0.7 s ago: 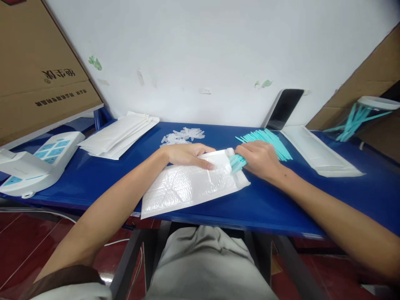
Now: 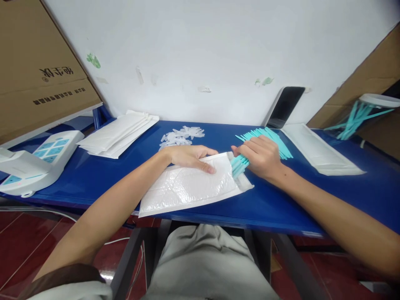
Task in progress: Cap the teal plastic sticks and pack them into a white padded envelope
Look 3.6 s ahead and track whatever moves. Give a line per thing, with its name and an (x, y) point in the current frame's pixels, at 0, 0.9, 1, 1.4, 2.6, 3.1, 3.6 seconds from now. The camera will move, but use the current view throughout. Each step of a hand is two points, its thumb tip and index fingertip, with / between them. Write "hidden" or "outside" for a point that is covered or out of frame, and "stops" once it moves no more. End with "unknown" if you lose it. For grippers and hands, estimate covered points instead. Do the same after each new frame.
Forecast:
white padded envelope: (193, 186) (194, 203) (196, 201) (194, 198) (214, 167) (256, 132) (221, 164)
bunch of teal plastic sticks: (239, 164) (239, 162) (239, 162) (239, 161) (225, 114) hidden hidden
left hand: (217, 174)/(220, 170) (235, 177)/(223, 173) (236, 175)/(223, 171) (234, 173)/(227, 171) (213, 119)/(222, 123) (225, 142)/(237, 135) (215, 131)/(214, 141)
right hand: (233, 148)/(242, 157) (233, 161)/(229, 165) (233, 160)/(230, 164) (244, 158)/(244, 162) (240, 140)/(240, 154) (288, 126)/(277, 142) (234, 140)/(227, 137)

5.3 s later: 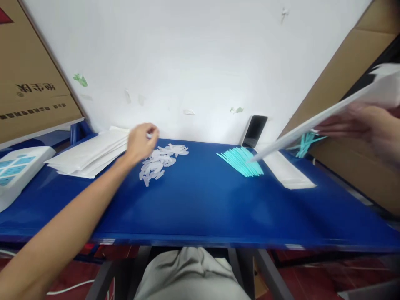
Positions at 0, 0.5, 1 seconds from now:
white padded envelope: hidden (293, 126) (285, 164)
white padded envelope: (93, 149) (93, 142) (94, 137)

